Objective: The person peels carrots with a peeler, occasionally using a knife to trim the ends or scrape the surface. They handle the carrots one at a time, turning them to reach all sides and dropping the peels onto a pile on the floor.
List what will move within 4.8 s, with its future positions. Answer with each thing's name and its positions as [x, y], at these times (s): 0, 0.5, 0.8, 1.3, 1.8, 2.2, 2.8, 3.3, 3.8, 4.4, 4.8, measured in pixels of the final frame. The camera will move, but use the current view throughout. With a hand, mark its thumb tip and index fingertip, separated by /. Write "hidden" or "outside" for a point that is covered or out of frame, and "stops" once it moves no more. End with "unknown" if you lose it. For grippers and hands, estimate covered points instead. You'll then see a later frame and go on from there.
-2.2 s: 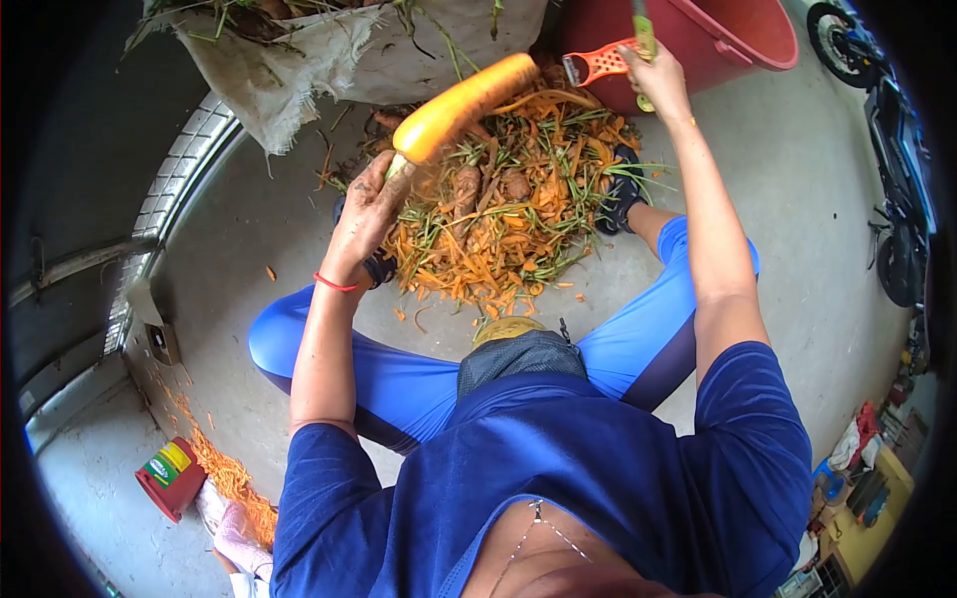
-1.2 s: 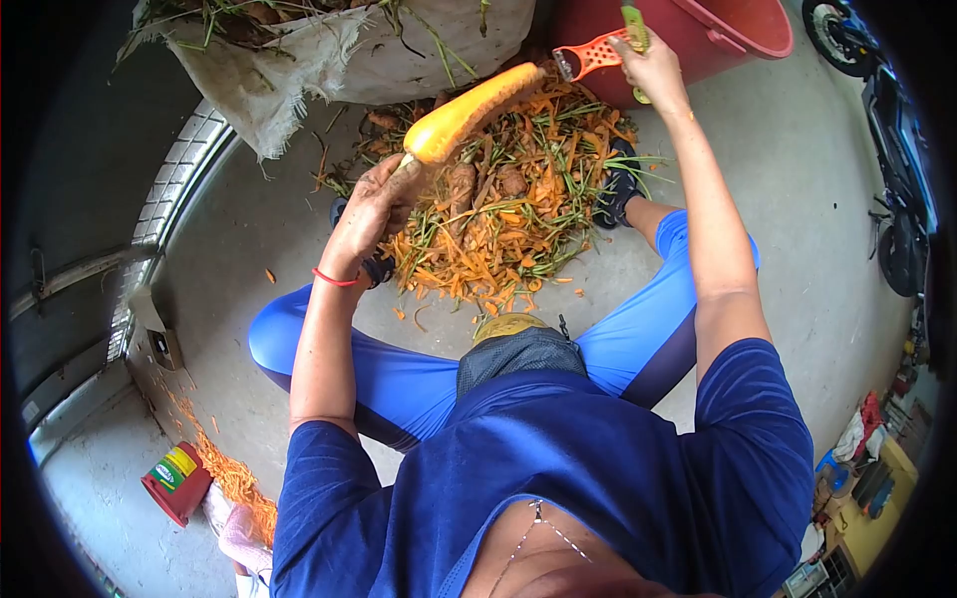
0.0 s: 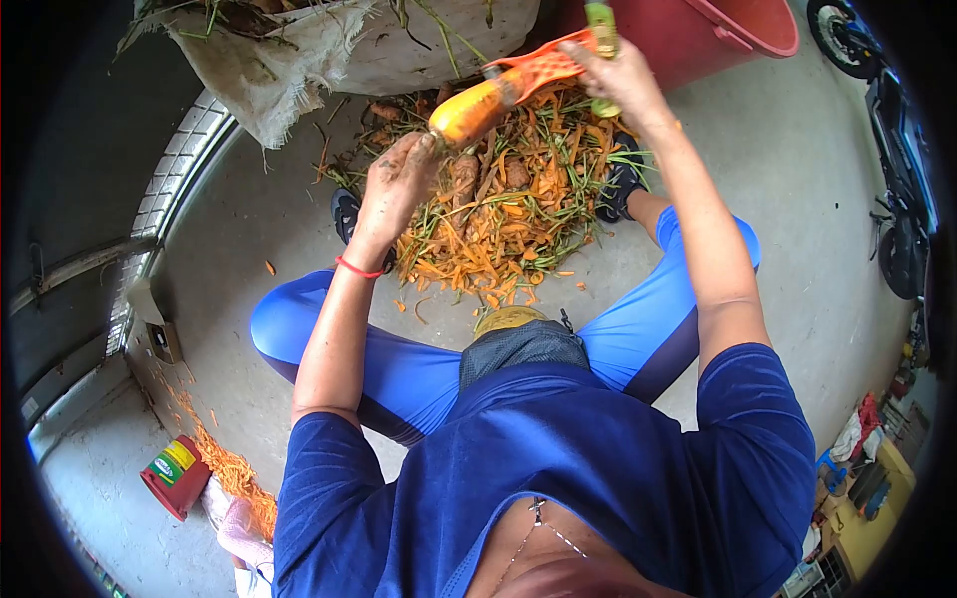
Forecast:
large orange carrot: [481, 103] [466, 91] [474, 110] [483, 111] [439, 88] [466, 108] [481, 104] [512, 110] [472, 110] [442, 102] [458, 105]
orange plastic peeler: [543, 66] [482, 105] [495, 107] [583, 60] [504, 66] [487, 108] [580, 21] [536, 28] [490, 109] [565, 40] [469, 116]
green-handled knife: [601, 27] [541, 56] [548, 57] [632, 29] [570, 24] [537, 57] [629, 23] [602, 26] [538, 62] [634, 23] [515, 66]
left hand: [429, 141]/[441, 151] [419, 136]/[434, 162] [431, 141]/[445, 165] [414, 143]/[423, 172] [400, 142]/[416, 167] [427, 149]/[436, 183] [407, 159]/[412, 194] [468, 172]/[455, 160] [447, 161]/[437, 149] [411, 164]/[418, 173] [433, 163]/[437, 161]
right hand: [560, 49]/[580, 56] [502, 81]/[509, 62] [513, 83]/[523, 77] [601, 41]/[617, 53] [523, 45]/[539, 54] [504, 86]/[510, 70] [600, 21]/[580, 18] [564, 29]/[553, 26] [501, 86]/[516, 89] [591, 30]/[604, 46] [478, 92]/[491, 81]

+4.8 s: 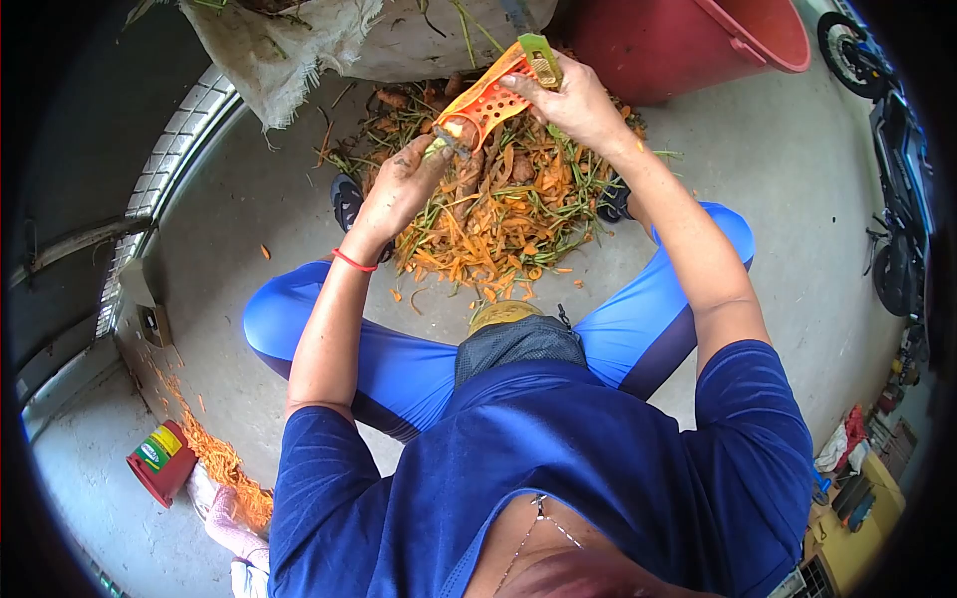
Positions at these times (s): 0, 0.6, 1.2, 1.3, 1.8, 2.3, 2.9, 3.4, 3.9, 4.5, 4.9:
large orange carrot: [477, 93] [478, 92] [479, 98] [463, 86] [488, 75] [496, 92] [481, 107] [485, 79] [492, 107] [478, 77] [488, 105]
orange plastic peeler: [489, 105] [564, 46] [618, 50] [602, 38] [499, 95] [514, 106] [600, 36] [498, 100] [607, 40] [490, 98] [615, 32]
green-handled knife: [538, 58] [632, 22] [664, 35] [665, 27] [557, 44] [557, 55] [665, 22] [558, 45] [664, 26] [549, 49] [674, 22]
left hand: [448, 149]/[451, 148] [434, 149]/[435, 161] [424, 148]/[429, 167] [417, 140]/[427, 159] [451, 136]/[459, 155] [463, 149]/[465, 171] [423, 160]/[432, 181] [441, 142]/[446, 162] [430, 159]/[438, 179] [430, 140]/[446, 158] [423, 161]/[432, 182]
right hand: [501, 81]/[512, 72] [588, 33]/[598, 49] [633, 39]/[645, 46] [633, 32]/[637, 45] [519, 68]/[524, 70] [528, 83]/[536, 89] [624, 32]/[634, 44] [515, 78]/[522, 85] [629, 35]/[637, 44] [510, 73]/[516, 73] [637, 24]/[646, 32]

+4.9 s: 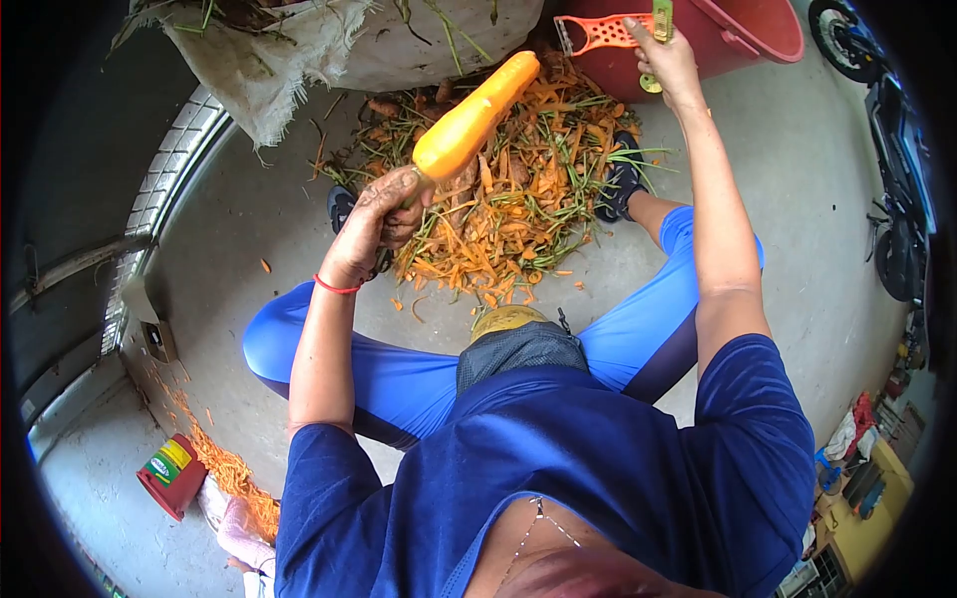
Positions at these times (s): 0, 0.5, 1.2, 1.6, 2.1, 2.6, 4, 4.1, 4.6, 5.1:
large orange carrot: [474, 117] [472, 119] [470, 124] [452, 110] [443, 103] [466, 145] [413, 107] [413, 111] [457, 149] [352, 120]
orange plastic peeler: [603, 31] [560, 52] [508, 97] [540, 57] [538, 51] [554, 81] [532, 174] stops
green-handled knife: [662, 18] [617, 15] [560, 47] [612, 18] [604, 22] [599, 55] [480, 85] [468, 104] [473, 101] [478, 99]
left hand: [411, 179]/[421, 199] [413, 178]/[421, 201] [415, 171]/[429, 196] [391, 170]/[404, 199] [386, 167]/[399, 196] [408, 203]/[417, 223] [430, 126]/[398, 88] [425, 127]/[396, 88] [470, 159]/[465, 117] [327, 102]/[334, 80]
right hand: [625, 22]/[634, 30] [583, 34]/[596, 44] [532, 67]/[542, 71] [562, 36]/[573, 47] [560, 35]/[577, 51] [572, 73]/[577, 83] [484, 104]/[500, 92] [482, 119]/[493, 109] [490, 134]/[511, 141] [451, 147]/[447, 103]

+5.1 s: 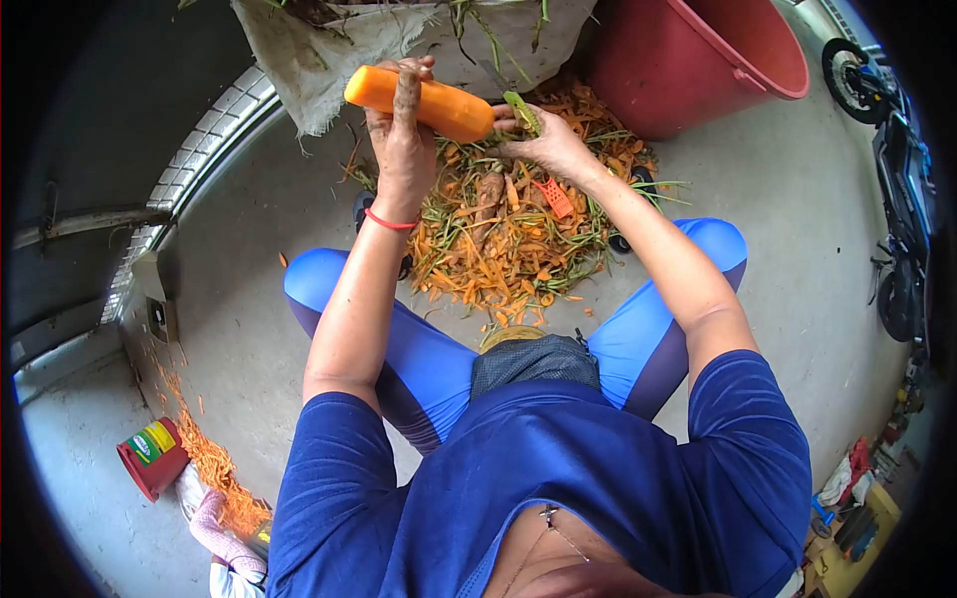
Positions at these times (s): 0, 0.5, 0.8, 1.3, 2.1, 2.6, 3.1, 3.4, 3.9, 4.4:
large orange carrot: [423, 102] [474, 169] [443, 136] [466, 144] [524, 169] [529, 113] hidden hidden hidden hidden
green-handled knife: [520, 112] [544, 80] [523, 107] [534, 117] [562, 100] [582, 88] [585, 139] [585, 157] [585, 178] [575, 204]
left hand: [408, 80]/[412, 67] [505, 176]/[504, 158] [467, 153]/[454, 125] [494, 159]/[482, 135] [537, 210]/[543, 172] [541, 156]/[521, 103] [470, 194]/[466, 177] [453, 224]/[444, 218] [500, 179]/[493, 168] [498, 151]/[505, 131]
right hand: [493, 151]/[492, 113] [532, 102]/[515, 69] [536, 116]/[533, 117] [544, 127]/[545, 126] [528, 167]/[536, 172] [539, 118]/[546, 94] [751, 5]/outside [725, 22]/[748, 17] [573, 178]/[581, 179] [562, 203]/[581, 199]

